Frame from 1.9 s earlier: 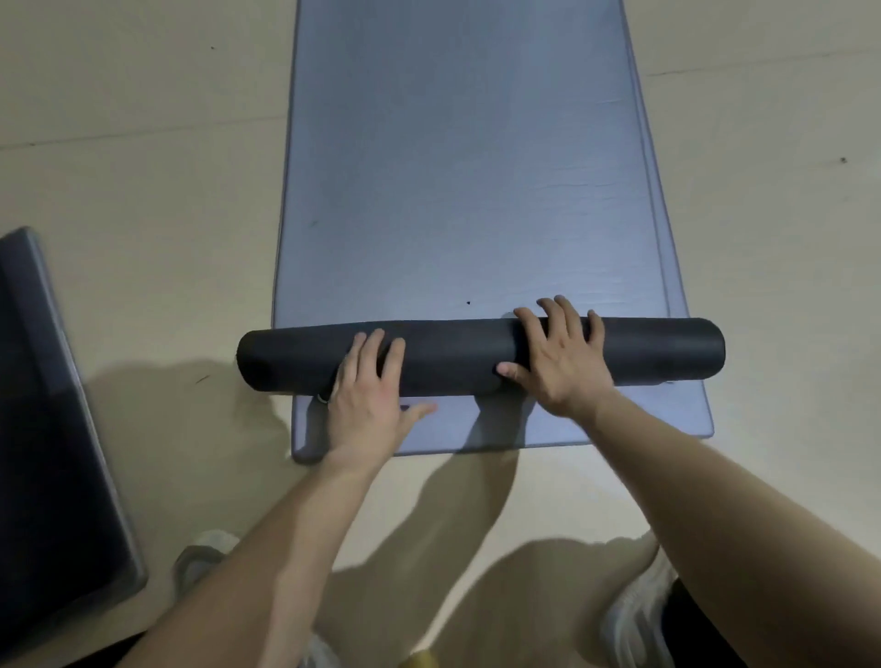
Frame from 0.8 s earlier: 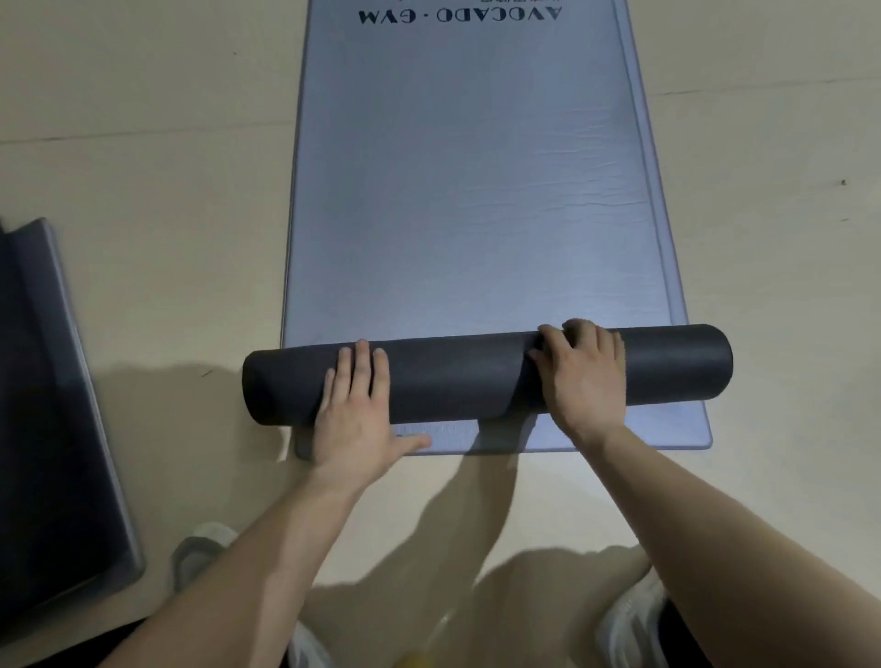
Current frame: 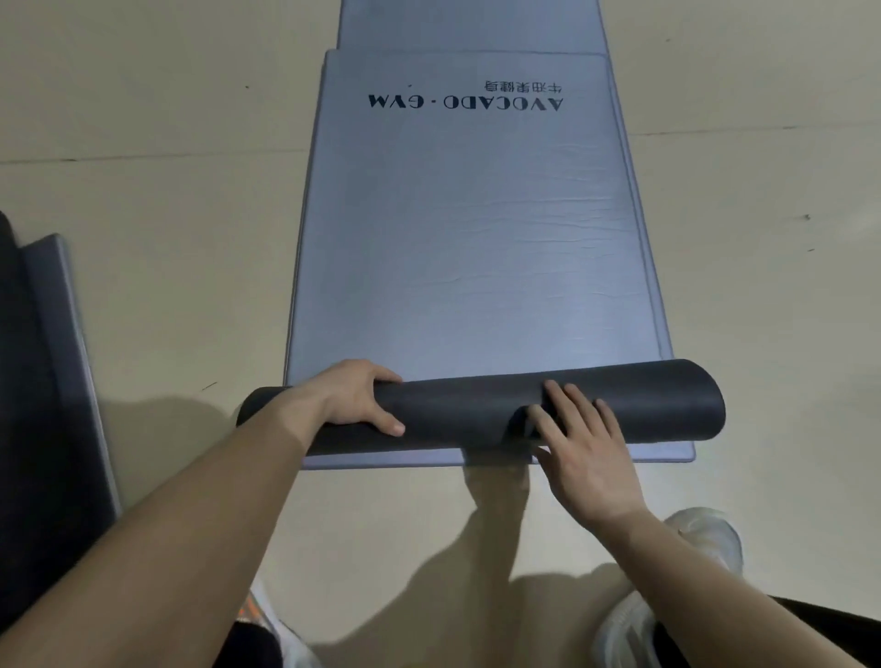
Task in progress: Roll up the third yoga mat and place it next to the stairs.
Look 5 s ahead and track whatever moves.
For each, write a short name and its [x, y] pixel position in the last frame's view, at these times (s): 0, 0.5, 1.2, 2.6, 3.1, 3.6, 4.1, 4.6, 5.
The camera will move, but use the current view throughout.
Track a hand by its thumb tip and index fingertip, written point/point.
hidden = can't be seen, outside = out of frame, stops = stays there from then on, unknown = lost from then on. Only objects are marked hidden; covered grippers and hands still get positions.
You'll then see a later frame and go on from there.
black and blue-grey yoga mat: [474, 317] [471, 276] [487, 336] [496, 364] [496, 312] [498, 419] [500, 351] [427, 344] [271, 352]
left hand: [404, 431]/[403, 384] [413, 395]/[398, 304] [429, 467]/[409, 378] [410, 397]/[397, 346] [423, 377]/[416, 281] [413, 486]/[419, 396] [444, 410]/[421, 315] [358, 337]/[294, 321] [253, 344]/[215, 345]
right hand: [539, 459]/[536, 413] [527, 397]/[512, 317] [539, 456]/[506, 377] [506, 460]/[531, 349] [546, 393]/[545, 301] [564, 496]/[548, 391] [524, 374]/[533, 278] [447, 387]/[476, 315] [277, 387]/[309, 324]

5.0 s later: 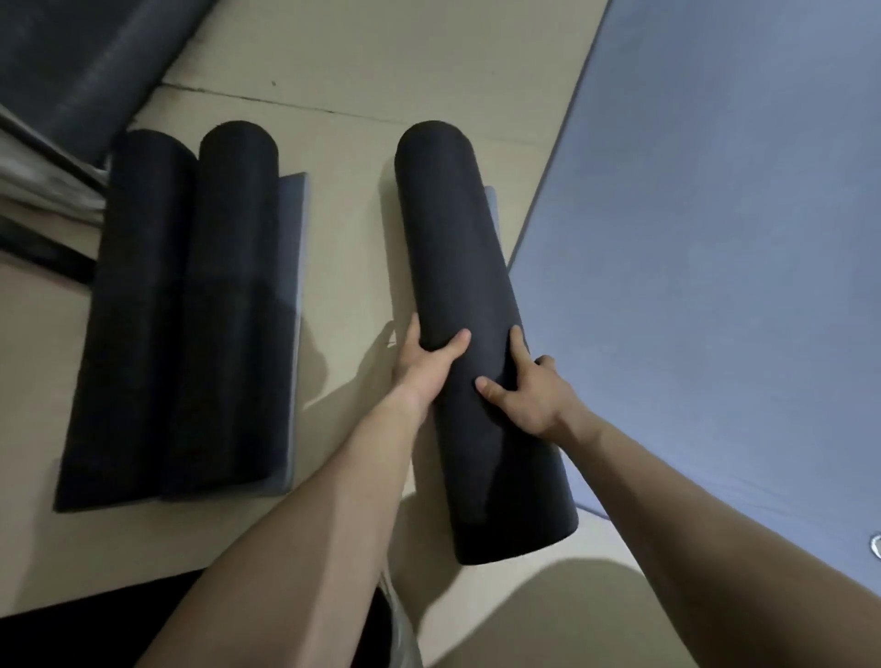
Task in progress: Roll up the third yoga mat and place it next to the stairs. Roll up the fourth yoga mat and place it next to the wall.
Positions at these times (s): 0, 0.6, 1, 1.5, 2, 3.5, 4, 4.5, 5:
black and blue-grey yoga mat: [475, 337] [310, 276] [343, 288] stops
black and blue-grey yoga mat: [730, 234] [730, 234] [730, 234] [709, 290] [724, 251] [706, 262] [684, 305] [687, 322] [694, 324]
left hand: [474, 328]/[423, 312] [286, 309]/[268, 291] [526, 455]/[520, 416] [572, 533]/[589, 466] [642, 412]/[616, 403] [587, 433]/[579, 420] [623, 372]/[596, 356] [597, 460]/[613, 400] [633, 458]/[626, 387]
right hand: [478, 376]/[518, 323] [312, 340]/[331, 290] [631, 473]/[635, 444] [741, 563]/[727, 505] [783, 460]/[802, 473] [735, 489]/[753, 486] [703, 492]/[744, 412] [709, 511]/[722, 452] [768, 456]/[771, 428]

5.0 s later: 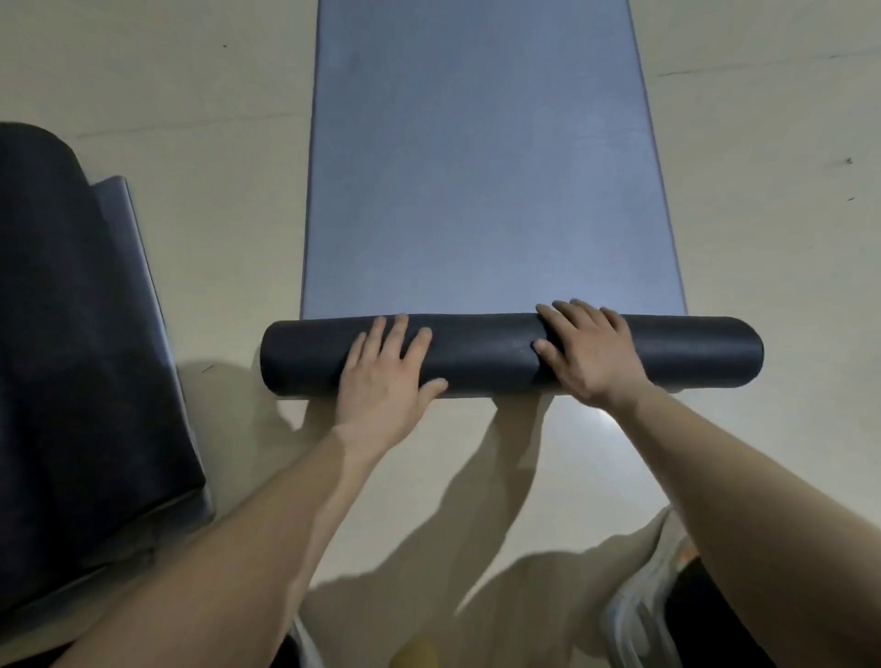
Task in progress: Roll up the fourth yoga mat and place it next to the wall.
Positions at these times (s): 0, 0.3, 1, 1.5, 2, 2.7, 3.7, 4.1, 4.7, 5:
black and blue-grey yoga mat: [489, 241] [489, 227] [485, 288] [482, 240] [477, 266] [477, 283] [482, 342] [477, 285] [485, 396] [484, 355]
left hand: [441, 385]/[417, 324] [452, 337]/[420, 270] [434, 441]/[436, 371] [451, 365]/[417, 277] [438, 399]/[430, 317] [447, 387]/[406, 293] [421, 404]/[390, 357] [440, 322]/[393, 251] [411, 459]/[409, 369] [415, 391]/[394, 314]
right hand: [537, 336]/[546, 310] [532, 371]/[545, 289] [549, 436]/[546, 356] [498, 347]/[534, 274] [537, 393]/[521, 309] [513, 369]/[533, 293] [488, 417]/[522, 312] [508, 357]/[510, 259] [516, 447]/[519, 352] [490, 408]/[516, 290]

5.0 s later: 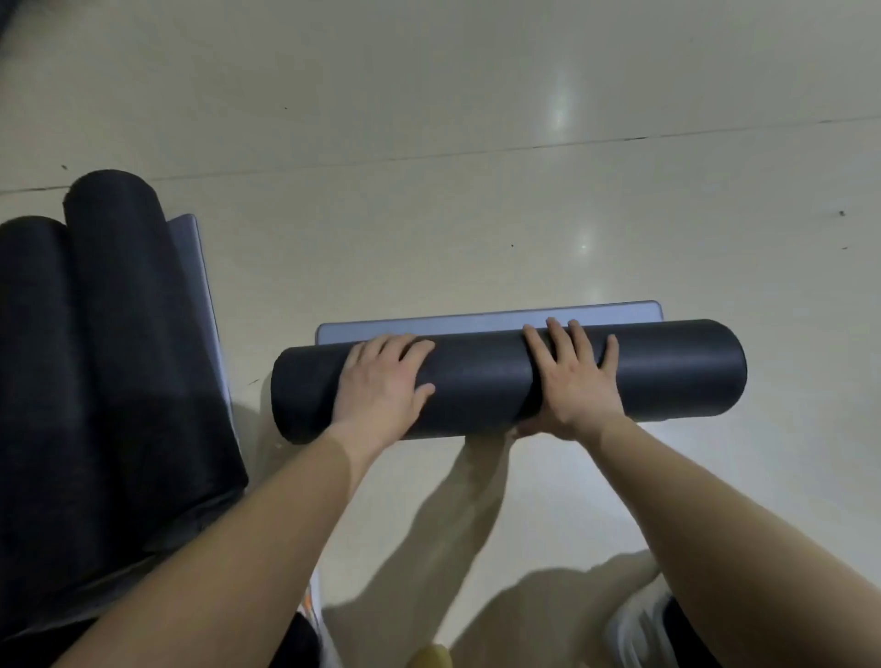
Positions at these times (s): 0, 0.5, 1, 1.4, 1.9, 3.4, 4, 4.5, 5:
black and blue-grey yoga mat: [502, 376] [490, 335] [489, 340] [489, 339] [487, 328] [409, 387] hidden hidden hidden
left hand: [442, 404]/[425, 336] [416, 333]/[394, 301] [365, 346]/[287, 346] [366, 349]/[281, 346] [416, 361]/[378, 292] [407, 375]/[378, 386] unknown
right hand: [507, 423]/[532, 319] [614, 315]/[676, 282] [624, 323]/[708, 289] [586, 343]/[680, 290] [560, 354]/[581, 269] [427, 390]/[443, 399] unknown

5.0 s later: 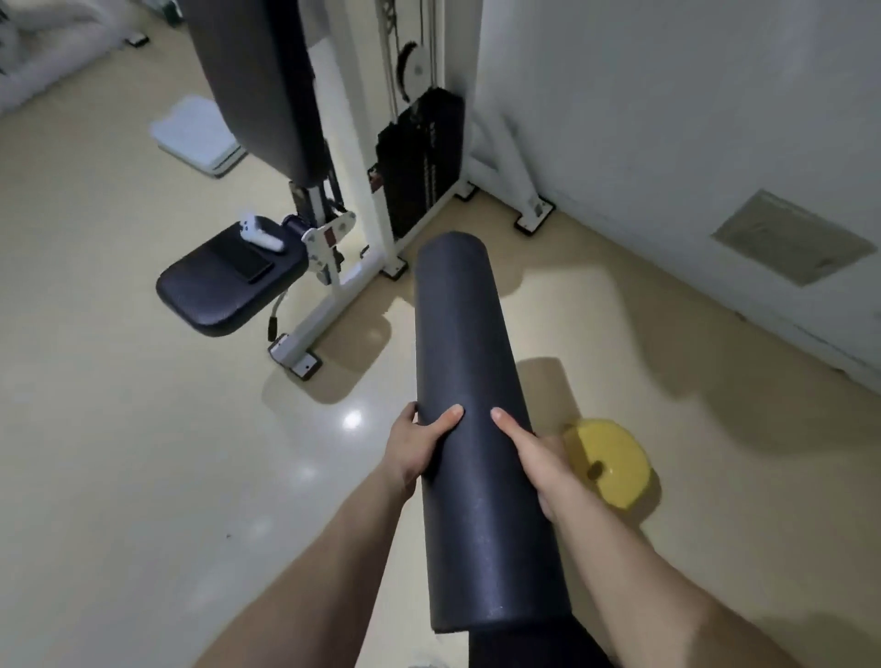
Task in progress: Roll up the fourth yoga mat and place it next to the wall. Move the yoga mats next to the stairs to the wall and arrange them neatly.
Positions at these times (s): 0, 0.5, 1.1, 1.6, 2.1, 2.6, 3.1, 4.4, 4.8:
black and blue-grey yoga mat: [479, 427] [528, 304] [520, 288] [521, 277] [523, 274] [508, 272] stops
left hand: [464, 407]/[443, 403] [541, 255]/[523, 254] [519, 260]/[516, 256] [520, 267]/[508, 253] [513, 267]/[500, 255] [526, 263]/[517, 253] [587, 386]/[588, 371] outside outside
right hand: [487, 408]/[495, 434] [561, 254]/[553, 284] [529, 267]/[529, 272] [527, 267]/[528, 276] [523, 262]/[529, 278] [558, 272]/[567, 279] [629, 429]/[642, 439] outside outside

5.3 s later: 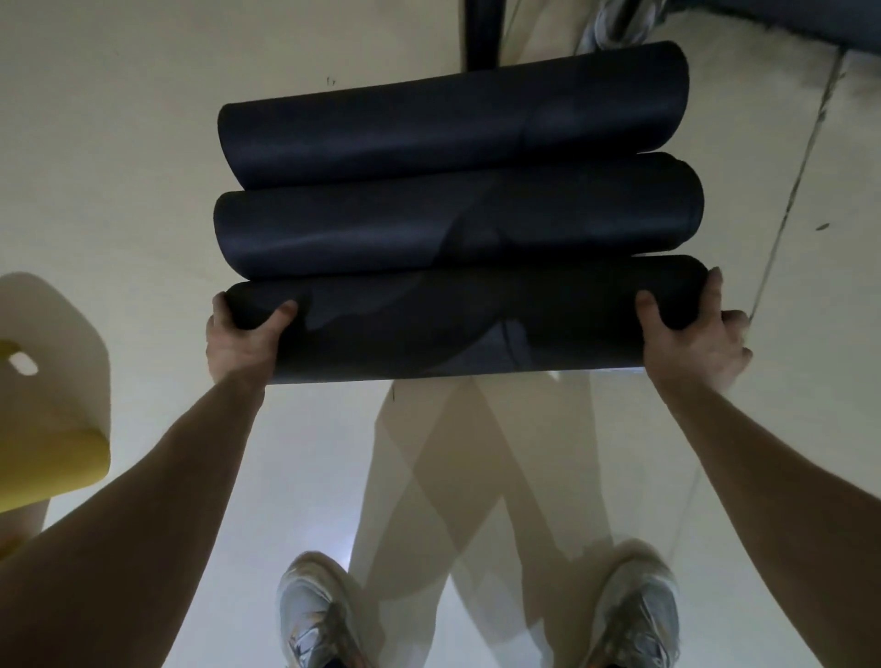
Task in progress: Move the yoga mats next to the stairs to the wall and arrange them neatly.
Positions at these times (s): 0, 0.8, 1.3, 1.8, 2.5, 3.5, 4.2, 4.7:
black and blue-grey yoga mat: [468, 321] [437, 326] [423, 319] [459, 418] hidden hidden outside outside
left hand: [289, 302]/[251, 302] [360, 379]/[340, 308] [374, 378]/[365, 280] [411, 482]/[399, 415] outside unknown
right hand: [639, 297]/[715, 272] [560, 313]/[653, 348] [483, 313]/[491, 335] [447, 429]/[520, 421] outside/[68, 621] unknown

